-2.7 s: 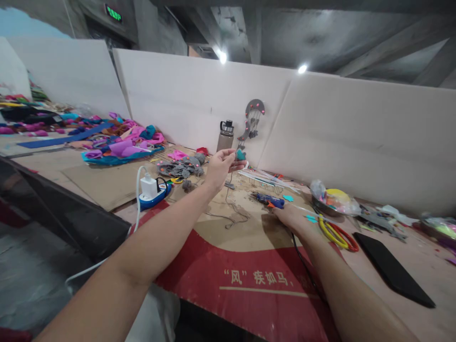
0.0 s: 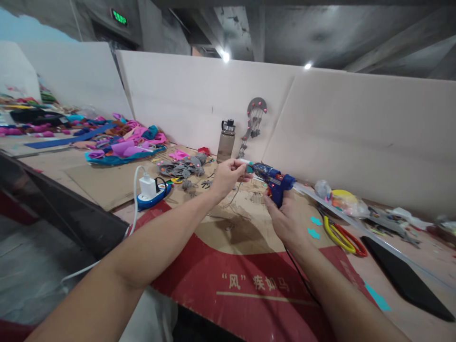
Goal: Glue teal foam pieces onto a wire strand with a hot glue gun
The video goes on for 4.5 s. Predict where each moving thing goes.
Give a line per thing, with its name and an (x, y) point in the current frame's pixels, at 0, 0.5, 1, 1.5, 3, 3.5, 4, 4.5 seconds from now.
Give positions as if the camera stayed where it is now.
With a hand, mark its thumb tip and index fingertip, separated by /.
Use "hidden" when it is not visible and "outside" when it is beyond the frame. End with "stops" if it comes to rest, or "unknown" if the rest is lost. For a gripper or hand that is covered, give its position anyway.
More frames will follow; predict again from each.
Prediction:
blue hot glue gun: (275, 181) (279, 179) (277, 189) (269, 202) stops
teal foam piece on a wire strand: (249, 169) (250, 169) (255, 175) (260, 185) (266, 187) stops
left hand: (249, 164)/(246, 167) (249, 165)/(246, 168) (252, 171)/(251, 174) (257, 182)/(259, 183) (268, 185)/(264, 186) stops
right hand: (266, 195)/(269, 187) (269, 193)/(271, 187) (269, 201)/(273, 200) (266, 190)/(271, 190) (269, 191)/(269, 193) (271, 190)/(272, 193) stops

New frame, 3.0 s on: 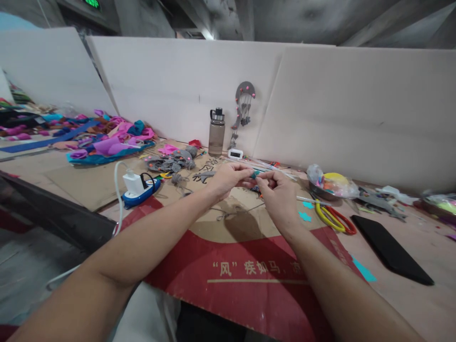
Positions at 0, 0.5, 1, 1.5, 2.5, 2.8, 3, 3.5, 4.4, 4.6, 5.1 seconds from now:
teal foam piece on a wire strand: (255, 175) (256, 177) (256, 177) (257, 178) (256, 181) (255, 185) (254, 186) (248, 189) (250, 189) (252, 188) (254, 185)
left hand: (257, 172)/(253, 174) (255, 176)/(253, 177) (256, 176)/(254, 176) (258, 175)/(256, 177) (255, 180)/(254, 181) (253, 184)/(255, 185) (252, 185)/(254, 186) (247, 190)/(248, 190) (252, 188)/(251, 189) (254, 190)/(258, 184) (234, 166)/(231, 173)
right hand: (259, 178)/(258, 180) (260, 178)/(262, 180) (261, 178)/(262, 179) (262, 179)/(262, 180) (261, 179)/(259, 179) (258, 182)/(258, 184) (257, 184)/(257, 185) (253, 189)/(252, 191) (254, 188)/(253, 191) (256, 187)/(256, 191) (260, 182)/(262, 186)

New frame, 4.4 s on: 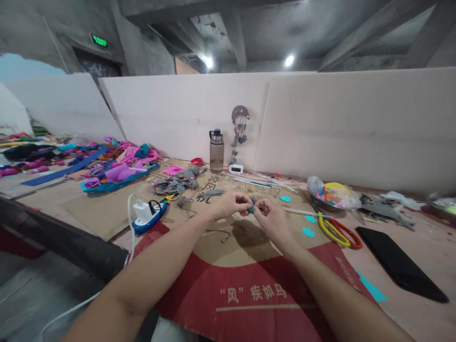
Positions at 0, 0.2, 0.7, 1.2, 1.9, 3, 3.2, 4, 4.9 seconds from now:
left hand: (253, 209)/(252, 209) (254, 212)/(258, 204) (234, 187)/(232, 195) (252, 199)/(252, 203) (245, 189)/(244, 195) (241, 188)/(238, 187) (236, 179)/(238, 182) (253, 199)/(255, 205) (247, 202)/(249, 203)

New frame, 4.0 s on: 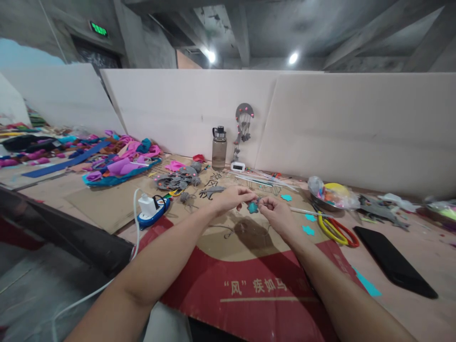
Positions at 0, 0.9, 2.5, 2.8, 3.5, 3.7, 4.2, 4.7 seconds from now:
blue hot glue gun: (255, 200) (255, 200) (255, 200) (255, 200) (255, 200) (267, 205) (282, 181) (273, 186)
teal foam piece on a wire strand: (252, 207) (252, 201) (238, 185) (238, 186) (237, 183) (239, 181) (238, 181) (242, 179)
left hand: (256, 196)/(258, 202) (250, 199)/(251, 201) (236, 181)/(236, 182) (236, 182)/(237, 182) (235, 179)/(235, 180) (237, 179)/(236, 180) (239, 177)/(237, 177) (243, 177)/(240, 179)
right hand: (259, 206)/(260, 209) (260, 202)/(259, 200) unknown

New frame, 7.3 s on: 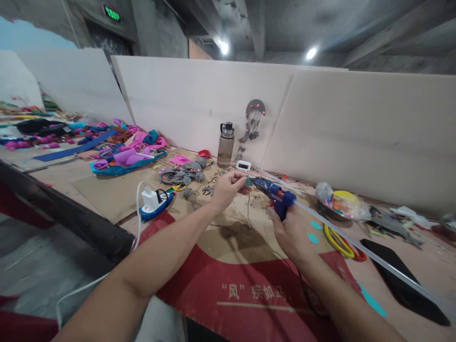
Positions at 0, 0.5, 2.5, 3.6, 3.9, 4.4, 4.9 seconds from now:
teal foam piece on a wire strand: (249, 182) (248, 182) (253, 187) (259, 191) stops
left hand: (249, 177)/(246, 179) (249, 176)/(245, 178) (250, 187)/(252, 183) (257, 192)/(259, 190) (256, 189)/(257, 190) stops

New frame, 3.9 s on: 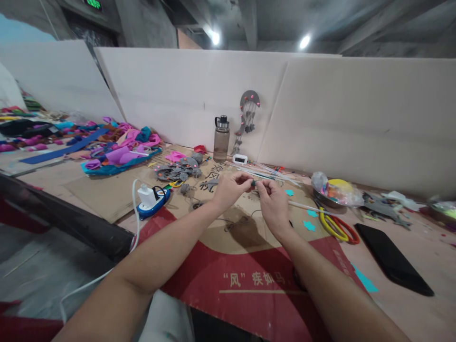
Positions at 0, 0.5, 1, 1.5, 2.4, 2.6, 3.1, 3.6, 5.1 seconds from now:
blue hot glue gun: hidden hidden hidden hidden hidden hidden hidden (284, 205) (276, 200)
right hand: (258, 181)/(256, 187) (255, 182)/(255, 188) (256, 183)/(257, 189) (255, 185)/(256, 187) (253, 187)/(253, 189) (253, 187)/(253, 188) (257, 186)/(256, 189) (256, 186)/(259, 186) (274, 208)/(278, 207)

